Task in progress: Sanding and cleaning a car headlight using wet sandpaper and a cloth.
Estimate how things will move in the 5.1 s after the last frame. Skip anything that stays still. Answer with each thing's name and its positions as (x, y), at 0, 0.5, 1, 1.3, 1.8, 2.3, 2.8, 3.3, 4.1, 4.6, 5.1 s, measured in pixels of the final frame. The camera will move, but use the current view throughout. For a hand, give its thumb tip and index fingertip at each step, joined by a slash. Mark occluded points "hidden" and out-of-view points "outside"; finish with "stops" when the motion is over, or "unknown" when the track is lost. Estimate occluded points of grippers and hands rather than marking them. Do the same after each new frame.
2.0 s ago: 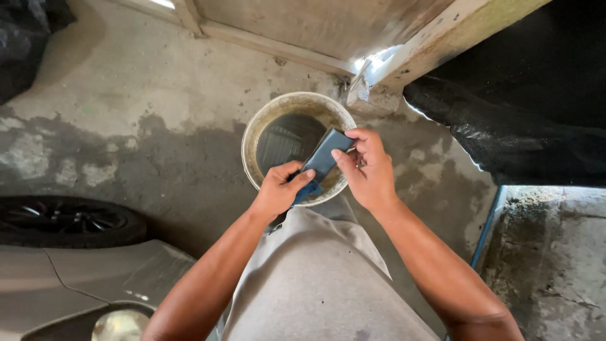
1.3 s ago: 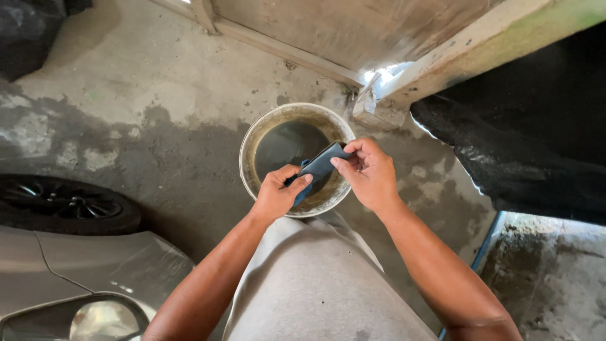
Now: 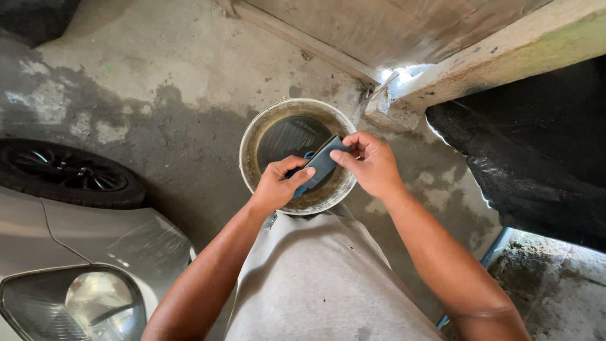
dark folded sandpaper: (322, 163) (321, 159) (321, 157) (311, 164) (317, 154) (300, 116) (327, 153) (315, 151) (325, 163) (296, 186) (245, 264)
small blue cloth: (302, 182) (301, 182) (289, 156) (285, 137) (299, 181) (315, 133) (310, 133) (301, 161) (290, 168) (231, 220) (182, 339)
left hand: (311, 171)/(313, 168) (310, 170)/(312, 167) (297, 161)/(289, 150) (293, 164)/(291, 143) (300, 187)/(305, 183) (321, 145)/(309, 134) (320, 125)/(313, 125) (292, 133)/(310, 139) (288, 149)/(291, 149) (218, 214)/(229, 206) outside/(178, 329)
right hand: (335, 154)/(344, 150) (334, 148)/(343, 140) (329, 159)/(333, 151) (321, 170)/(317, 164) (325, 160)/(326, 154) (323, 142)/(323, 133) (323, 161)/(320, 148) (325, 160)/(328, 150) (329, 173)/(331, 167) (305, 193)/(303, 184) (255, 265)/(249, 259)

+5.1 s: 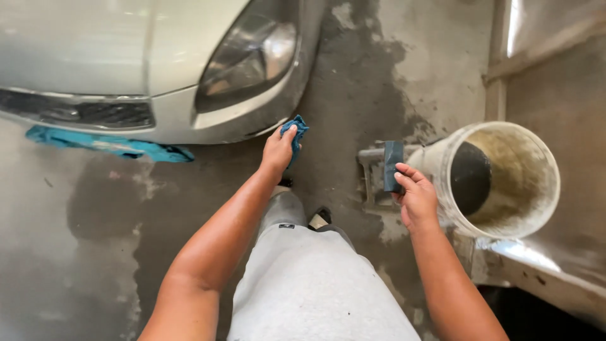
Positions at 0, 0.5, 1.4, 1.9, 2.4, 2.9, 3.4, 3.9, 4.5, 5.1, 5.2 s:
dark folded sandpaper: (393, 166) (329, 112) (295, 122) (297, 127) (303, 137) (283, 64) (271, 14) (264, 15) outside outside outside
small blue cloth: (295, 134) (254, 49) (301, 46) (287, 12) (259, 86) outside stops
left hand: (294, 127)/(299, 128) (259, 56)/(255, 39) (279, 70)/(295, 57) (276, 43)/(289, 33) (233, 100)/(250, 93) outside stops
right hand: (398, 175)/(399, 168) (333, 119)/(334, 113) (294, 129)/(300, 125) (296, 134)/(301, 129) (303, 144)/(307, 137) (282, 68)/(287, 64) (267, 24)/(274, 15) (237, 24)/(266, 13) (252, 7)/outside outside (244, 3)/outside

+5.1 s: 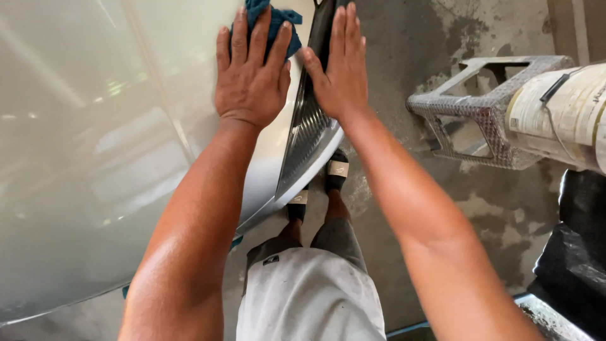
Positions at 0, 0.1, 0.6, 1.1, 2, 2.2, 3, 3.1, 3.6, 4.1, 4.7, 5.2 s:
dark folded sandpaper: (325, 33) (331, 31) (328, 37) (338, 42) (301, 146) (310, 91) (349, 60) (329, 131) (351, 93) (349, 68) (345, 86) (339, 89)
right hand: (306, 60)/(343, 19) (294, 83)/(332, 36) (305, 59)/(340, 19) (323, 56)/(354, 28) (277, 182)/(303, 144) (281, 119)/(315, 76) (347, 70)/(358, 55) (322, 128)/(346, 115) (348, 97)/(342, 91) (347, 77)/(356, 61) (339, 94)/(357, 76) (315, 107)/(351, 78)

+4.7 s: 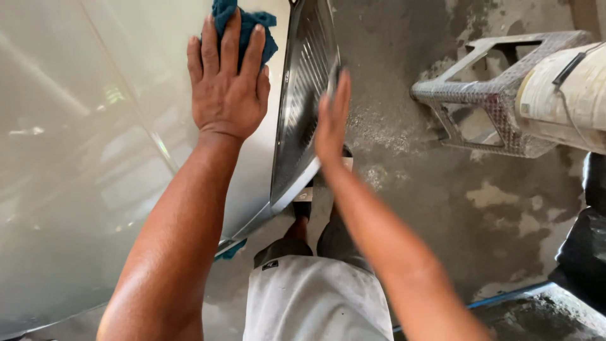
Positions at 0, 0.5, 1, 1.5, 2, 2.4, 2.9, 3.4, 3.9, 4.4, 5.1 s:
dark folded sandpaper: (333, 83) (325, 88) (322, 85) (322, 86) (315, 92) (328, 17) (327, 13) (322, 21) (324, 35) (335, 77) (323, 102)
right hand: (326, 93)/(346, 70) (301, 109)/(337, 75) (302, 103)/(335, 70) (305, 104)/(334, 70) (297, 112)/(328, 77) (333, 42)/(336, 20) (325, 24)/(336, 5) (314, 40)/(335, 6) (317, 56)/(341, 29) (342, 65)/(326, 62) (316, 118)/(328, 85)

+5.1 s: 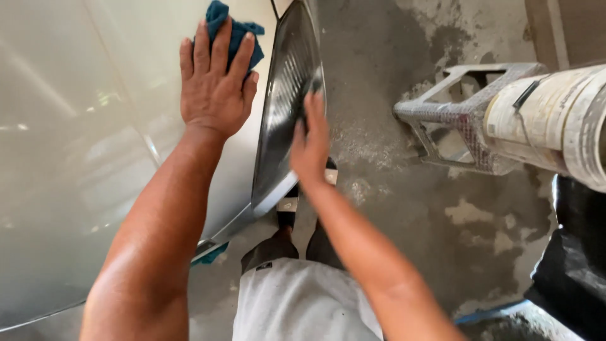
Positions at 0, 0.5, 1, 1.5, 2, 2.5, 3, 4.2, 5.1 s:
dark folded sandpaper: (305, 110) (353, 167) (384, 170) (380, 177) (357, 193) (343, 226) (334, 182) (284, 120) (272, 128)
small blue cloth: (233, 39) (308, 139) (334, 92) (293, 72) (279, 187) (281, 152) (248, 98) (232, 41) (230, 42)
left hand: (255, 74)/(249, 35) (296, 174)/(308, 152) (317, 140)/(327, 118) (299, 111)/(312, 85) (265, 219)/(266, 201) (258, 186)/(287, 165) (244, 128)/(260, 106) (243, 82)/(245, 42) (242, 82)/(243, 44)
right hand: (298, 124)/(310, 95) (365, 174)/(356, 150) (397, 177)/(388, 153) (392, 180)/(384, 161) (367, 201)/(362, 179) (353, 235)/(353, 210) (338, 188)/(343, 164) (266, 141)/(292, 106) (255, 158)/(282, 115)

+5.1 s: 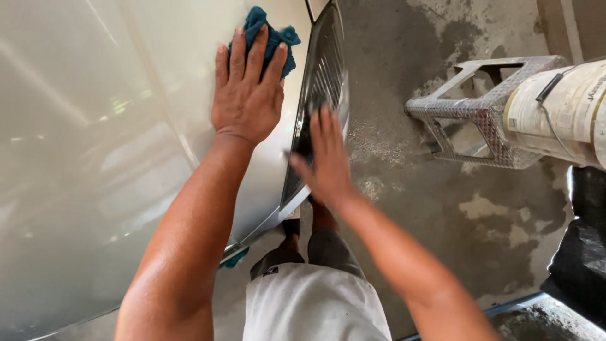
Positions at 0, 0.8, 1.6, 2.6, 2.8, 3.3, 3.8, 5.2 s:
dark folded sandpaper: (307, 128) (343, 65) (322, 162) (330, 121) (329, 131) (338, 146) (314, 140) (322, 52)
right hand: (290, 159)/(317, 115) (330, 74)/(355, 54) (322, 166)/(327, 159) (308, 141)/(342, 114) (307, 150)/(338, 127) (348, 130)/(338, 124) (298, 166)/(326, 132) (301, 80)/(328, 37)

